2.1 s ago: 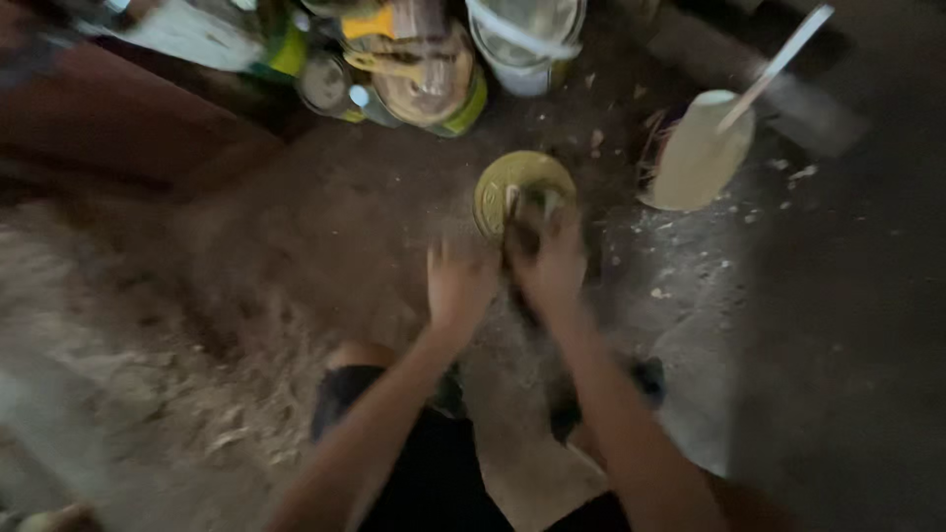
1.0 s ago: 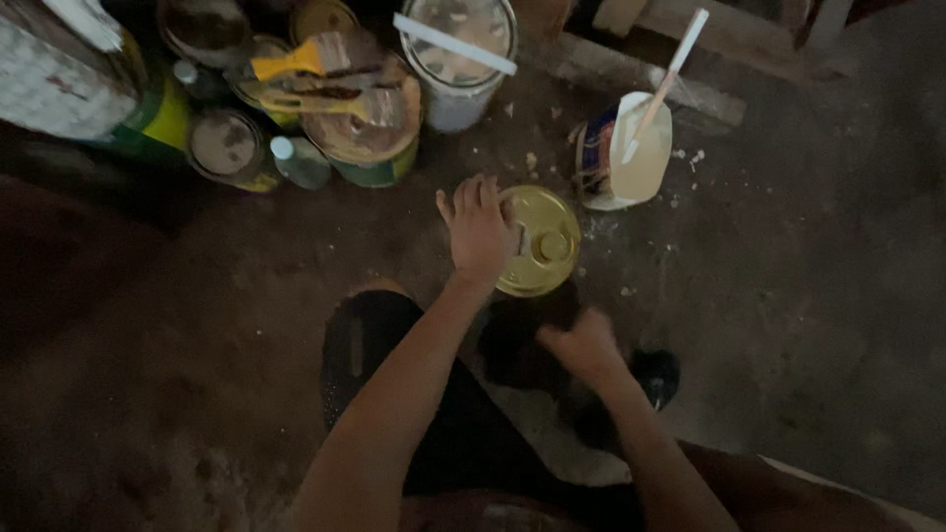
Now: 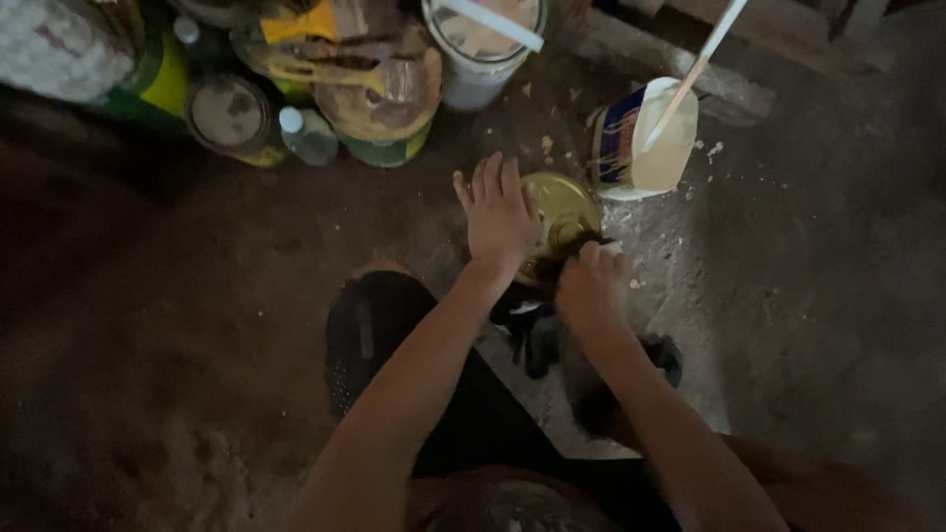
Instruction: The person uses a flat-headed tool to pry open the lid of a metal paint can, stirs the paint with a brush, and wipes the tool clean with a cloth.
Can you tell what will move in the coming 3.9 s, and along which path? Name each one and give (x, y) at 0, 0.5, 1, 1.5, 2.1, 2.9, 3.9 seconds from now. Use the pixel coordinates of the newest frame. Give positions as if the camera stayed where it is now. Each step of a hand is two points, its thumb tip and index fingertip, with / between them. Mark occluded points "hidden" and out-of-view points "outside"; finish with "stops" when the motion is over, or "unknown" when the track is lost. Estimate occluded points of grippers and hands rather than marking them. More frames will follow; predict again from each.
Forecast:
black cloth with white trim: (547, 303) (553, 320) (564, 330) (558, 319) (575, 334) stops
left hand: (525, 185)/(507, 160) (514, 190)/(508, 167) (514, 190)/(503, 167) (520, 187)/(510, 160) (562, 255)/(577, 225) (571, 261)/(574, 220) (564, 258)/(564, 222)
right hand: (569, 281)/(575, 274) (589, 300)/(605, 272) (584, 310)/(583, 287) (584, 300)/(597, 259) (561, 263)/(584, 247) (611, 284)/(620, 275) (608, 262)/(618, 251)

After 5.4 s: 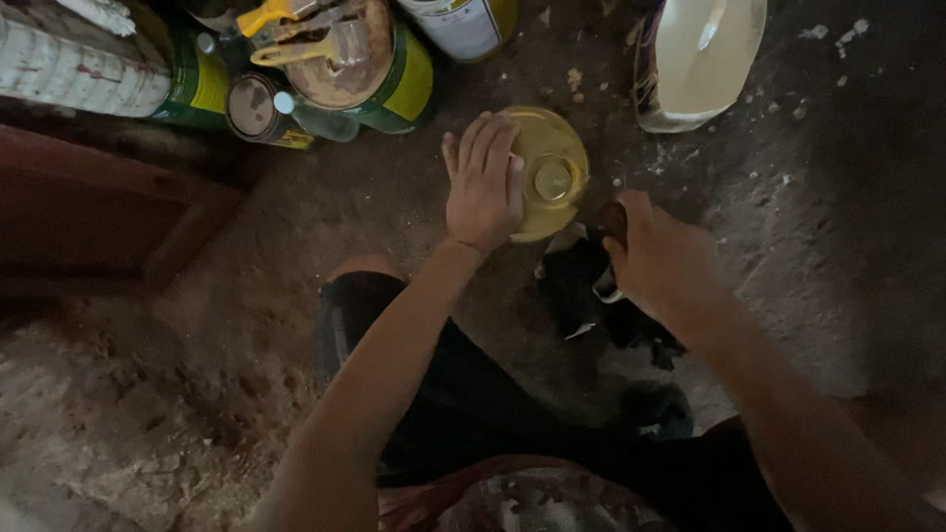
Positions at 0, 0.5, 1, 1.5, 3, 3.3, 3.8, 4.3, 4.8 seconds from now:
flat-headed tool with brown handle: (609, 217) (577, 201) (629, 219) (596, 163) (581, 147) (643, 118) (599, 214) (588, 210) (684, 175)
left hand: (512, 160)/(510, 126) (522, 165)/(521, 140) (508, 151)/(505, 128) (478, 143)/(466, 123) (470, 129)/(468, 113) (500, 161)/(483, 122) (542, 198)/(562, 158) (546, 199)/(548, 155) (545, 200)/(543, 157)
right hand: (607, 243)/(627, 205) (579, 234)/(595, 222) (613, 224)/(641, 186) (612, 126)/(609, 141) (584, 100)/(595, 101) (608, 143)/(688, 66) (601, 235)/(613, 196) (591, 218)/(597, 192) (680, 201)/(688, 182)

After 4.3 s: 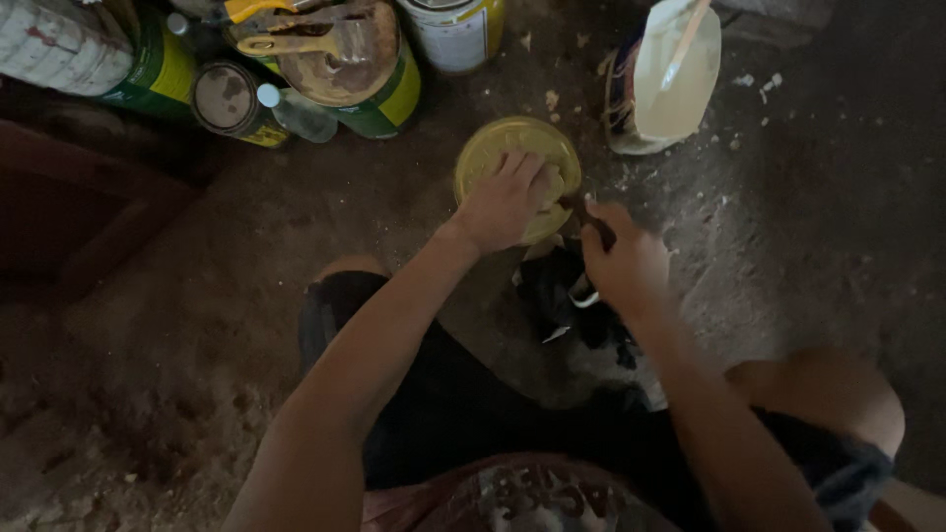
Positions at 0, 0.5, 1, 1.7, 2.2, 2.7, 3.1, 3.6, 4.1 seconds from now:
metal paint can with gold top: (517, 180) (517, 178) (520, 179) (524, 195) (526, 183) (528, 175) (534, 159) (533, 159) (531, 152)
flat-headed tool with brown handle: (587, 217) (664, 191) (741, 197) (575, 221) (578, 214) (585, 212) (639, 219) (600, 206) (606, 194)
left hand: (543, 207)/(547, 167) (542, 208)/(542, 169) (544, 153)/(541, 145) (505, 172)/(482, 140) (508, 165)/(484, 133) (504, 160)/(477, 134) (499, 111)/(499, 103) (509, 97)/(502, 106) (507, 91)/(498, 98)
right hand: (590, 224)/(594, 201) (662, 213)/(665, 198) (736, 214)/(757, 182) (573, 249)/(582, 205) (585, 239)/(589, 199) (586, 237)/(594, 198) (642, 239)/(664, 197) (602, 220)/(609, 196) (605, 203)/(606, 184)

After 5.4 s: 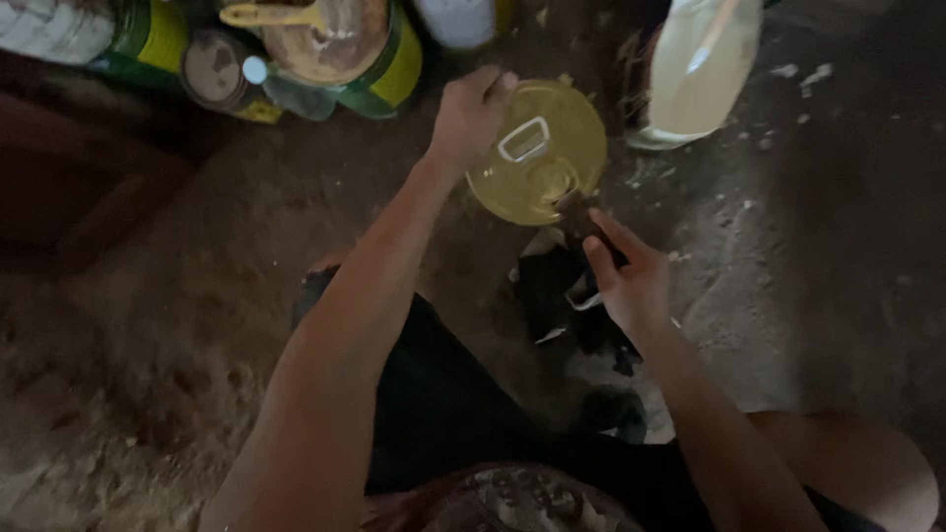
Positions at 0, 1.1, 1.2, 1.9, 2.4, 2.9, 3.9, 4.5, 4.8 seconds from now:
black cloth with white trim: (575, 296) (575, 296) (575, 296) (575, 296) (575, 296) (575, 296) (575, 296) (560, 311) (536, 256)
flat-headed tool with brown handle: (585, 225) (589, 237) (582, 222) (584, 224) (585, 219) (574, 222) (686, 224) (665, 251) (665, 251)
small round gold cap: (553, 182) (553, 182) (553, 182) (553, 182) (553, 182) (553, 182) (527, 182) (463, 120) (433, 129)
left hand: (513, 80)/(500, 97) (512, 82)/(504, 90) (513, 84)/(504, 95) (511, 75)/(500, 86) (512, 70)/(497, 85) (511, 77)/(496, 90) (525, 194)/(542, 148) (492, 133)/(473, 87) (470, 134)/(445, 88)
right hand: (592, 239)/(599, 212) (595, 256)/(608, 231) (591, 245)/(603, 224) (588, 243)/(600, 218) (586, 230)/(588, 207) (573, 243)/(588, 221) (680, 244)/(698, 231) (574, 292)/(566, 261) (541, 203)/(593, 149)

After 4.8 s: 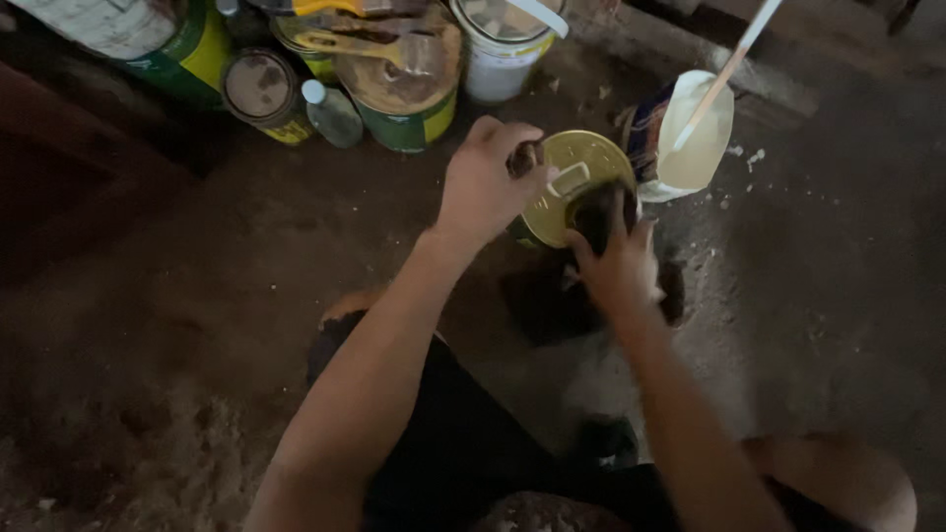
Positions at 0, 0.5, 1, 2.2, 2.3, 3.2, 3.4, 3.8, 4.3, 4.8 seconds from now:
black cloth with white trim: (573, 281) (544, 295) (602, 296) (579, 312) stops
flat-headed tool with brown handle: (671, 293) (671, 293) (671, 293) (676, 271) (663, 268) (622, 247) (612, 241) (629, 226) (629, 232) (620, 241)
left hand: (548, 166)/(533, 126) (535, 167)/(519, 120) (535, 184)/(538, 166) (555, 223)/(528, 167) (551, 248)/(507, 178) (564, 255)/(520, 184) (555, 254)/(535, 188) (558, 253)/(520, 180) (564, 252)/(532, 175) (561, 252)/(504, 162)
right hand: (575, 235)/(623, 192) (569, 261)/(583, 218) (597, 340)/(592, 331) (675, 282)/(697, 259) (659, 276)/(681, 252) (624, 265)/(634, 237) (625, 260)/(633, 231) (651, 248)/(660, 222) (658, 255)/(664, 219) (633, 257)/(639, 224)

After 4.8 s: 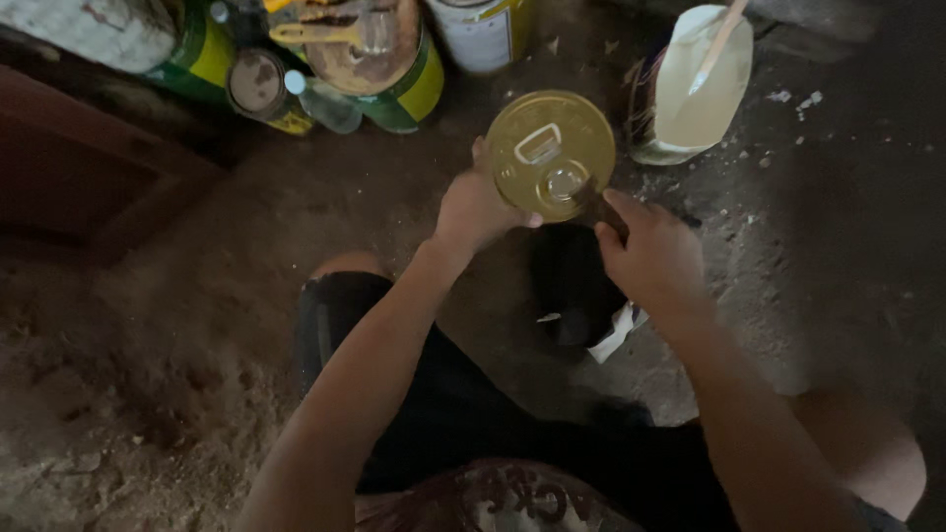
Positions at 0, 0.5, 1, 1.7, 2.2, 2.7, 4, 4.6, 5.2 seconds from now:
flat-headed tool with brown handle: (603, 210) (609, 209) (609, 213) (611, 226) (603, 216) (603, 214) (593, 219) (590, 217) (599, 237)
right hand: (602, 226)/(610, 190) (603, 227)/(614, 192) (603, 228)/(616, 195) (596, 237)/(611, 204) (597, 230)/(609, 198) (598, 232)/(613, 200) (586, 238)/(602, 210) (584, 235)/(602, 207) (588, 249)/(604, 217)

